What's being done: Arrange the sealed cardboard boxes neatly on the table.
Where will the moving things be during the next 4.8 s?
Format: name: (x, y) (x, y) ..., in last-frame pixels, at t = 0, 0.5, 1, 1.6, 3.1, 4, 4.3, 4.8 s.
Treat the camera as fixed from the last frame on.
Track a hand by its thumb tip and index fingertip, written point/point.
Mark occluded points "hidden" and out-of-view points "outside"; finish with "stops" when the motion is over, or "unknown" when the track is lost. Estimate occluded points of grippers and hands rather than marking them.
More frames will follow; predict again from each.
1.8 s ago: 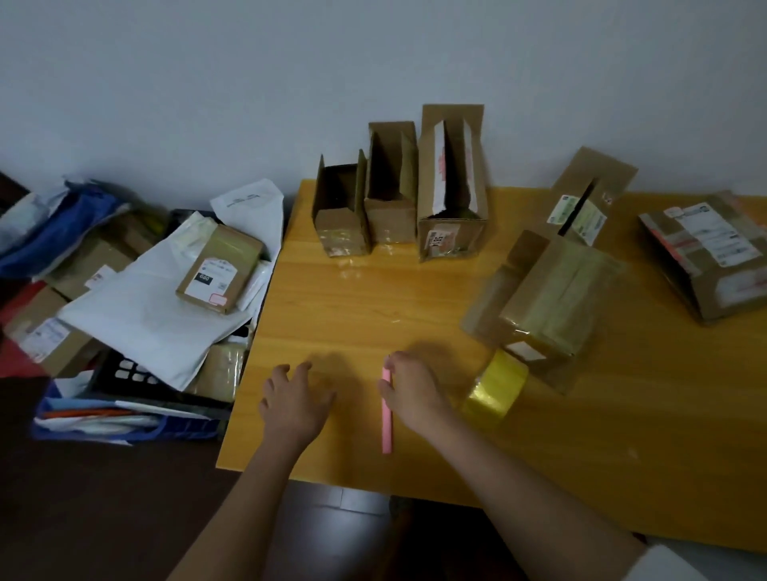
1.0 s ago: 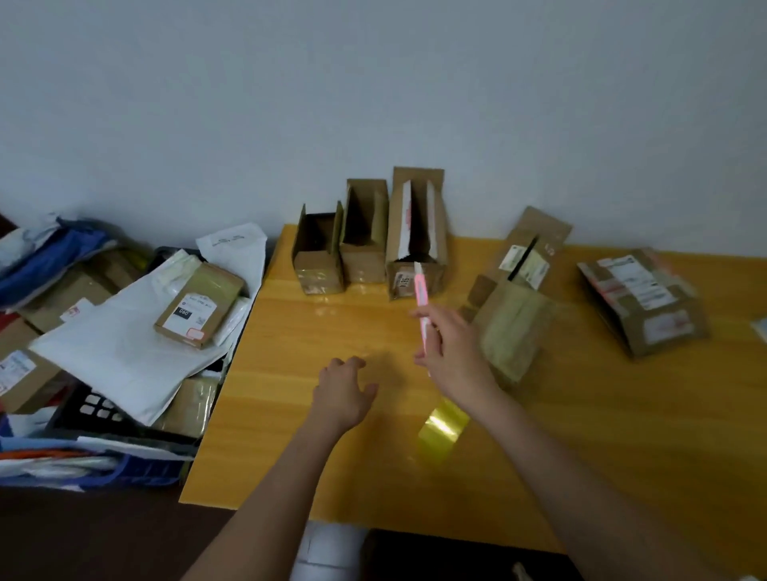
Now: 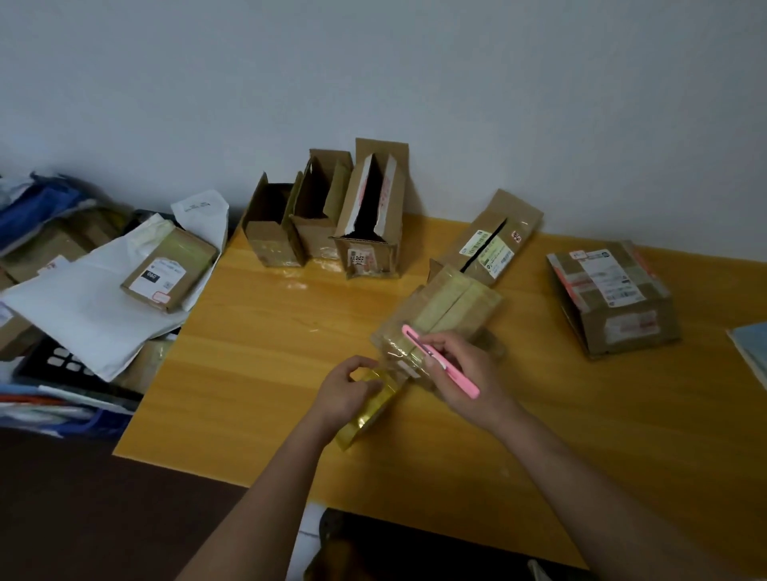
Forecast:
pink utility knife: (440, 361) (437, 384) (438, 389) (432, 373) (511, 416) stops
yellow packing tape roll: (367, 410) (369, 415) (373, 408) (374, 405) (302, 417) (232, 378) (216, 382) (239, 379)
left hand: (380, 379)/(382, 366) (375, 368)/(376, 371) (381, 358)/(381, 367) (384, 357)/(383, 365) (339, 417)/(330, 382) (225, 392)/(246, 340) (229, 398)/(233, 341) (263, 389)/(276, 338)
right hand: (423, 359)/(416, 341) (422, 389)/(411, 380) (427, 394)/(419, 389) (418, 374)/(407, 365) (347, 389)/(348, 395) (324, 372)/(323, 383) (307, 374)/(316, 388) (322, 391)/(342, 400)

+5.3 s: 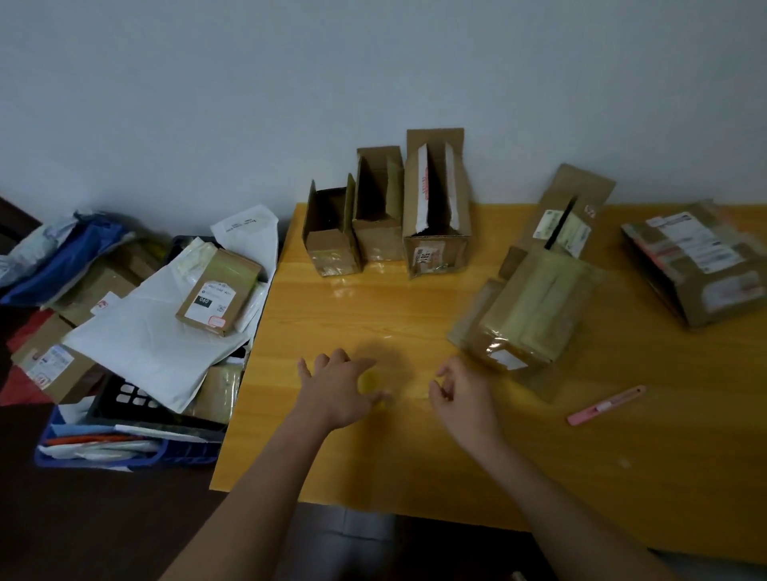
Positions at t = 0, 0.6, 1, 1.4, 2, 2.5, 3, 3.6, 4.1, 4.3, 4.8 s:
cardboard box with yellowish taped seam: (533, 314) (525, 327) (527, 327) (523, 329) (521, 329) (518, 329) (518, 329) (524, 324) (507, 331) (510, 339) (508, 327)
left hand: (386, 384)/(375, 350) (470, 364)/(507, 332) (528, 373)/(531, 341) (519, 391)/(526, 347) (514, 386)/(523, 340) (520, 390)/(522, 339) (514, 389)/(524, 339) (532, 351)/(492, 329) (477, 332)/(458, 308) (484, 336)/(468, 333) (492, 325)/(461, 310)
right hand: (432, 382)/(439, 378) (563, 347)/(554, 320) (546, 362)/(552, 325) (526, 377)/(546, 324) (526, 386)/(541, 329) (520, 386)/(542, 329) (523, 386)/(545, 327) (533, 348)/(565, 282) (518, 320)/(563, 274) (536, 323)/(557, 323) (555, 291)/(552, 290)

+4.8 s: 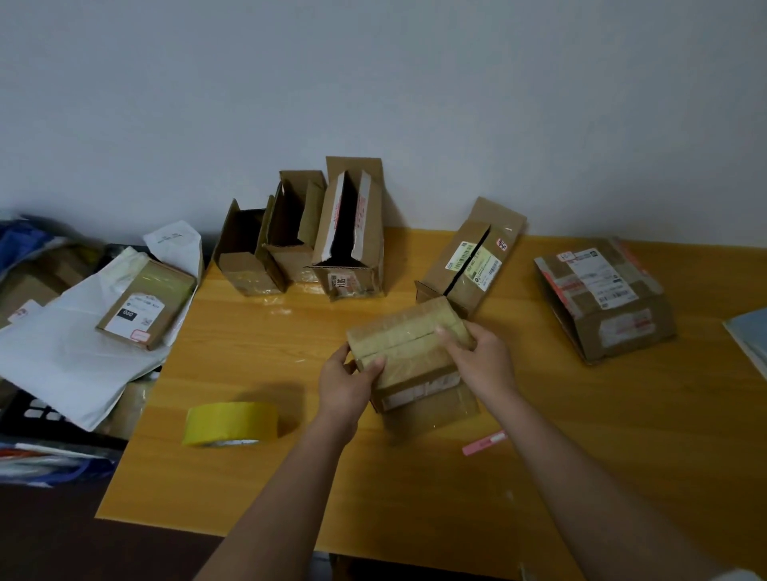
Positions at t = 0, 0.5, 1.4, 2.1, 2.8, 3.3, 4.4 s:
yellow packing tape roll: (231, 424) (231, 424) (231, 424) (231, 424) (231, 424) (233, 435) (209, 439)
cardboard box with yellowish taped seam: (410, 357) (411, 359) (417, 363) (405, 371) (392, 349) stops
left hand: (381, 358)/(359, 340) (382, 339)/(363, 346) (366, 345)/(368, 320) (353, 371)/(350, 352) (297, 382)/(298, 370) (261, 413)/(257, 407) (220, 425)/(218, 419)
right hand: (442, 328)/(442, 325) (441, 320)/(463, 330) (464, 329)/(458, 319) (469, 334)/(471, 332) (422, 356)/(417, 320) (317, 434)/(304, 416) (294, 417)/(282, 417)

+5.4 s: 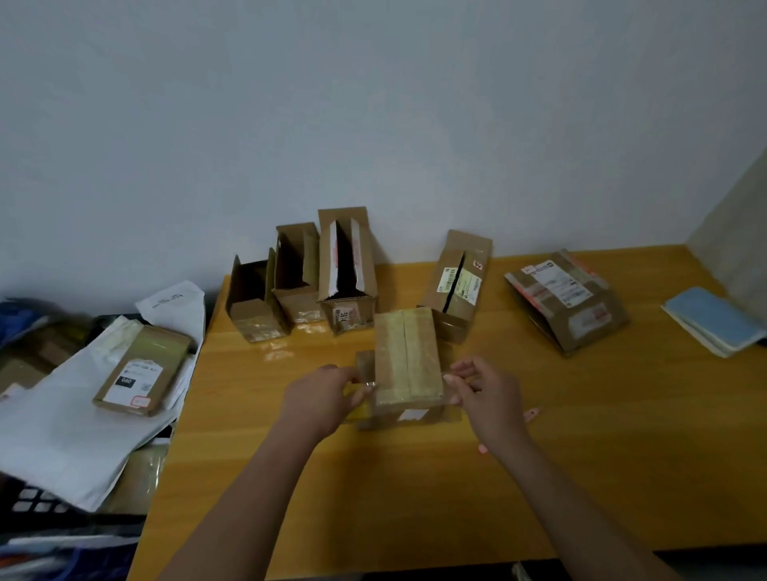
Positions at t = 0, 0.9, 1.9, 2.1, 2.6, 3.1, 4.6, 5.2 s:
yellow packing tape roll: (324, 405) (327, 412) (335, 415) (336, 412) (350, 415) (371, 440) (372, 450) (343, 473)
left hand: (372, 381)/(361, 375) (368, 385)/(351, 390) (375, 387)/(374, 348) (378, 386)/(382, 342) (385, 391)/(386, 350) (393, 406)/(389, 364) (379, 426)/(367, 436) (368, 429)/(352, 427)
right hand: (448, 374)/(451, 371) (452, 383)/(458, 381) (448, 390)/(454, 383) (447, 388)/(461, 377) (451, 379)/(450, 368) (444, 382)/(446, 370) (424, 443)/(416, 395) (419, 431)/(414, 395)

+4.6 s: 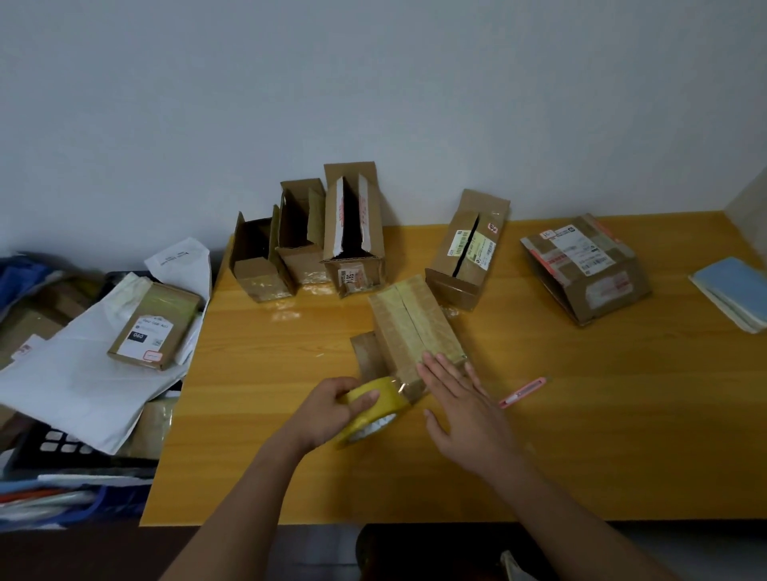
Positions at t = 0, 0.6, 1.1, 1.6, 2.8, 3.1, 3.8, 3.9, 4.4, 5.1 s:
pink utility knife: (514, 398) (514, 398) (514, 398) (514, 398) (489, 357) (427, 376) (434, 409) (428, 418) (437, 395) (505, 373)
yellow packing tape roll: (373, 411) (344, 432) (351, 430) (360, 433) (362, 430) (359, 431) (349, 435) stops
left hand: (380, 388)/(369, 398) (370, 391)/(354, 388) (360, 387)/(367, 389) (372, 388)/(374, 396) (381, 383)/(378, 394) (382, 384)/(378, 393) (368, 384)/(371, 392) (369, 383)/(372, 393) (372, 386)/(373, 397) (363, 386)/(365, 397)
right hand: (426, 407)/(420, 360) (421, 395)/(417, 359) (396, 375)/(422, 349) (421, 372)/(423, 358) (486, 355)/(476, 348) (412, 366)/(410, 358) (405, 399)/(407, 400) (403, 405)/(408, 408) (409, 386)/(413, 390) (481, 343)/(479, 346)

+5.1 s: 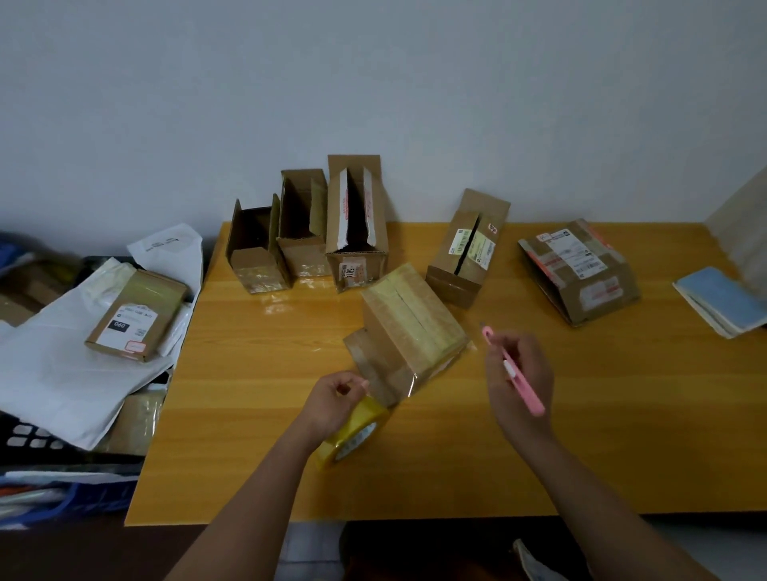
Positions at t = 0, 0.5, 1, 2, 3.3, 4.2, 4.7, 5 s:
pink utility knife: (514, 371) (489, 417) (502, 438) stops
yellow packing tape roll: (354, 430) (331, 438) (299, 446) (251, 447) (248, 419) (239, 399) stops
left hand: (366, 381)/(367, 392) (360, 401)/(350, 403) (333, 441)/(320, 407) (260, 447)/(260, 405) (241, 432)/(234, 396) (258, 387)/(254, 360) (316, 363)/(317, 345) (394, 348)/(394, 356)
right hand: (492, 341)/(490, 344) (503, 420)/(499, 399) (323, 415)/(328, 414) (269, 407)/(262, 405) (312, 379)/(311, 384) (326, 380)/(337, 365) (422, 303)/(417, 301) (465, 326)/(458, 316)

